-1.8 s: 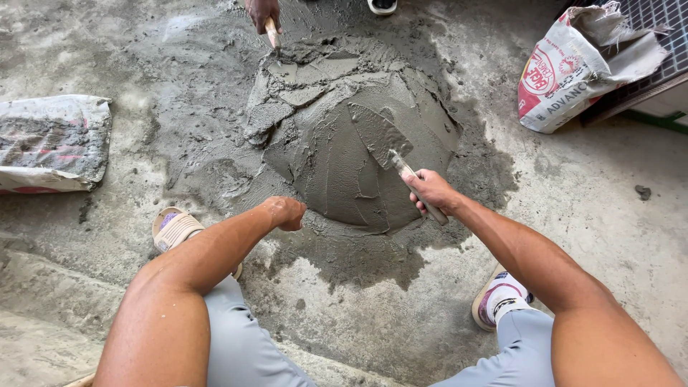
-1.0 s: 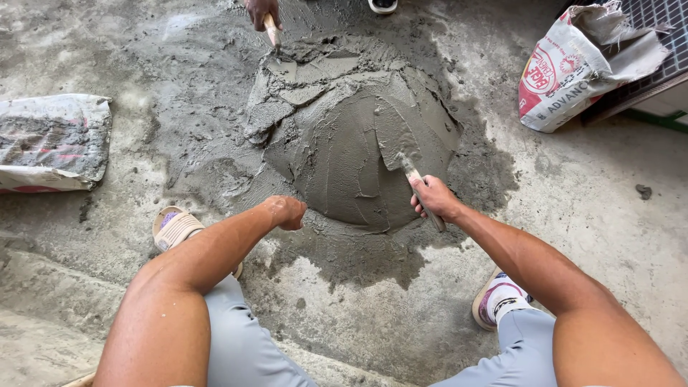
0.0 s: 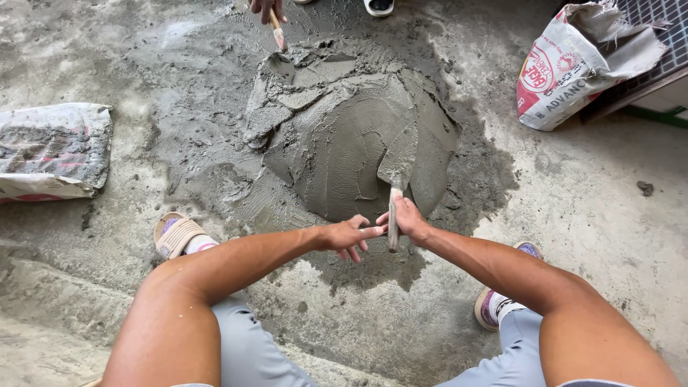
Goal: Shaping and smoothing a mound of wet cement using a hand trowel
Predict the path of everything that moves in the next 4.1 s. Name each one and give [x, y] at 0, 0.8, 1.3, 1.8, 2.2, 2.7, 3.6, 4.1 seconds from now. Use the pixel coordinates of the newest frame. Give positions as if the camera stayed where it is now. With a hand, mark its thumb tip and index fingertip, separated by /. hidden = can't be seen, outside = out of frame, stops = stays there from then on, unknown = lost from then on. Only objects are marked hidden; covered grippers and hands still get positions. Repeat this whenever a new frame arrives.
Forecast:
pointed hand trowel with wooden handle: [398, 176] [384, 202] [375, 217] [370, 214] [373, 198] [400, 190] [401, 238] [397, 211]
left hand: [381, 230]/[365, 226] [363, 244]/[359, 236] [341, 250]/[339, 238] [326, 232]/[328, 219] [324, 217]/[328, 203] [362, 239]/[369, 211] [297, 241]/[296, 233] [303, 240]/[301, 229]
right hand: [399, 192]/[392, 205] [368, 224]/[365, 238] [385, 242]/[393, 250] [439, 193]/[450, 200] [450, 212]/[466, 220] [371, 207]/[377, 221] [385, 260]/[393, 271] [379, 235]/[386, 245]

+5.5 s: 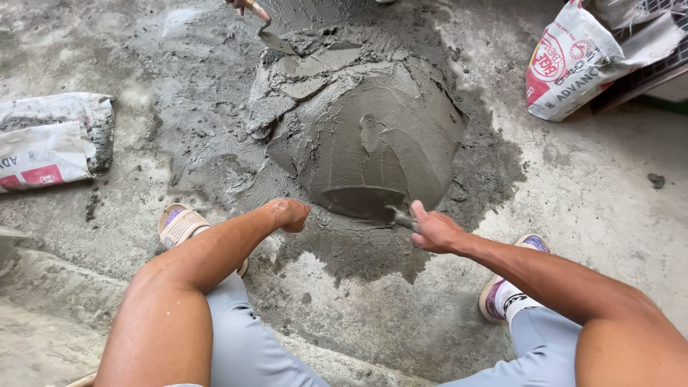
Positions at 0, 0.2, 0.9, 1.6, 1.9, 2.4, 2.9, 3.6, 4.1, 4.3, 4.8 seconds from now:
pointed hand trowel with wooden handle: [389, 209] [414, 224] [427, 157] [409, 222] [403, 200] [416, 152] [443, 161] [384, 213] [381, 200] [382, 180] [397, 149]
right hand: [415, 237]/[419, 212] [436, 243]/[442, 230] [441, 181]/[454, 177] [422, 239]/[435, 234] [417, 213]/[430, 217] [423, 170]/[435, 177] [445, 170]/[445, 183] [399, 228]/[412, 221] [394, 219]/[406, 219] [392, 201]/[405, 199] [404, 170]/[414, 172]

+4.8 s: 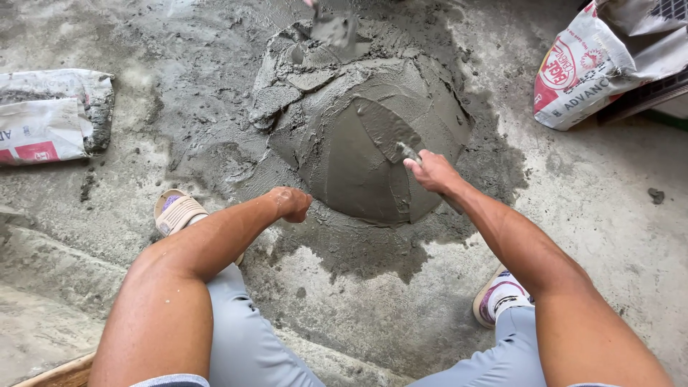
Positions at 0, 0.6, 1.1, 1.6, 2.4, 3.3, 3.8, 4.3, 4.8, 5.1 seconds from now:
pointed hand trowel with wooden handle: [400, 146] [426, 149] [438, 163] [444, 170] [461, 170] [465, 203] [495, 199] [469, 213] [535, 194] [548, 203]
right hand: [407, 168]/[415, 170] [430, 159]/[428, 185] [441, 171]/[433, 187] [449, 178]/[442, 195] [464, 182]/[469, 192] [469, 219]/[476, 229] [486, 221]/[492, 223] [464, 232]/[471, 237] [532, 225]/[547, 228] [550, 218]/[557, 234]

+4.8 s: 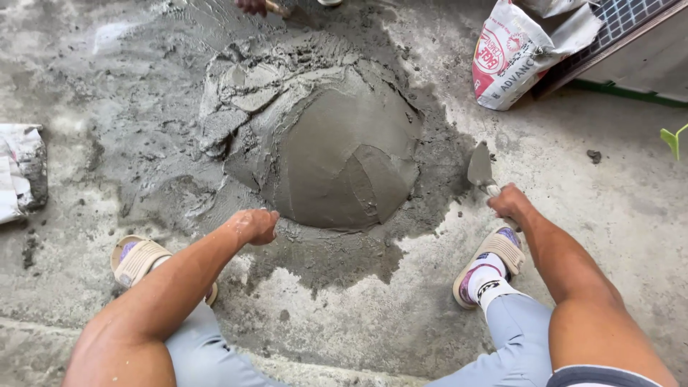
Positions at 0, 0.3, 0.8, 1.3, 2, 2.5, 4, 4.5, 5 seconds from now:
pointed hand trowel with wooden handle: [485, 181] [498, 187] [436, 186] [437, 216] [378, 209] [340, 254] [370, 228] [377, 219] [395, 207]
left hand: [273, 237]/[267, 224] [271, 238]/[266, 226] [271, 240]/[266, 225] [273, 245]/[269, 233] [355, 263]/[341, 238] [319, 287]/[315, 285] [275, 248]/[269, 225] stops
right hand: [486, 211]/[500, 210] [502, 201]/[510, 215] [449, 200]/[453, 191] [435, 233]/[441, 252] [370, 233]/[360, 240] [334, 371]/[321, 346] [350, 247]/[351, 250] [360, 242]/[362, 244] [381, 230]/[381, 232]

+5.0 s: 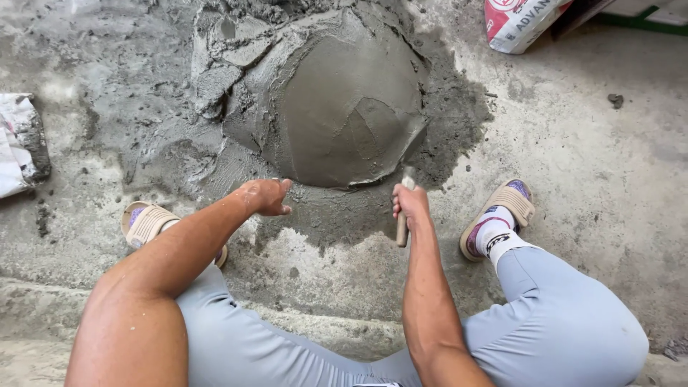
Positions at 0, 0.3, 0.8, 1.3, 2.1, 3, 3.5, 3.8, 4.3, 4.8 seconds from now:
pointed hand trowel with wooden handle: [410, 168] [430, 180] [423, 159] [392, 146] [381, 129] [433, 132] [449, 148] [449, 138] [421, 142] [444, 164]
right hand: [396, 192]/[396, 194] [415, 200]/[411, 207] [408, 181]/[408, 184] [384, 180]/[386, 180] [374, 171]/[374, 169] [404, 167]/[405, 161] [393, 176]/[399, 181] [395, 173]/[398, 183] [414, 152]/[404, 167] [447, 181]/[431, 186]

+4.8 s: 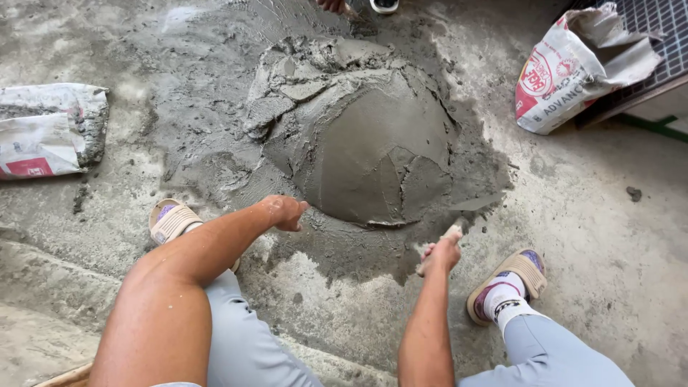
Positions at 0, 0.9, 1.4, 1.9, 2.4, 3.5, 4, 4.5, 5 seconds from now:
pointed hand trowel with wooden handle: [460, 219] [426, 198] [398, 184] [352, 181] [432, 190] [430, 182] [389, 169] [390, 162] [481, 142]
left hand: [299, 231]/[298, 208] [300, 230]/[300, 212] [300, 229]/[299, 212] [302, 229]/[302, 212] [299, 228]/[299, 210] [291, 223]/[300, 212] [291, 222]/[299, 212] [290, 220]/[299, 208] [299, 228]/[306, 212]
right hand: [460, 236]/[443, 238] [422, 220]/[420, 230] [391, 208]/[398, 215] [353, 213]/[366, 204] [427, 218]/[427, 221] [430, 207]/[431, 208] [387, 199]/[399, 190] [394, 194]/[403, 185] [489, 170]/[513, 167]

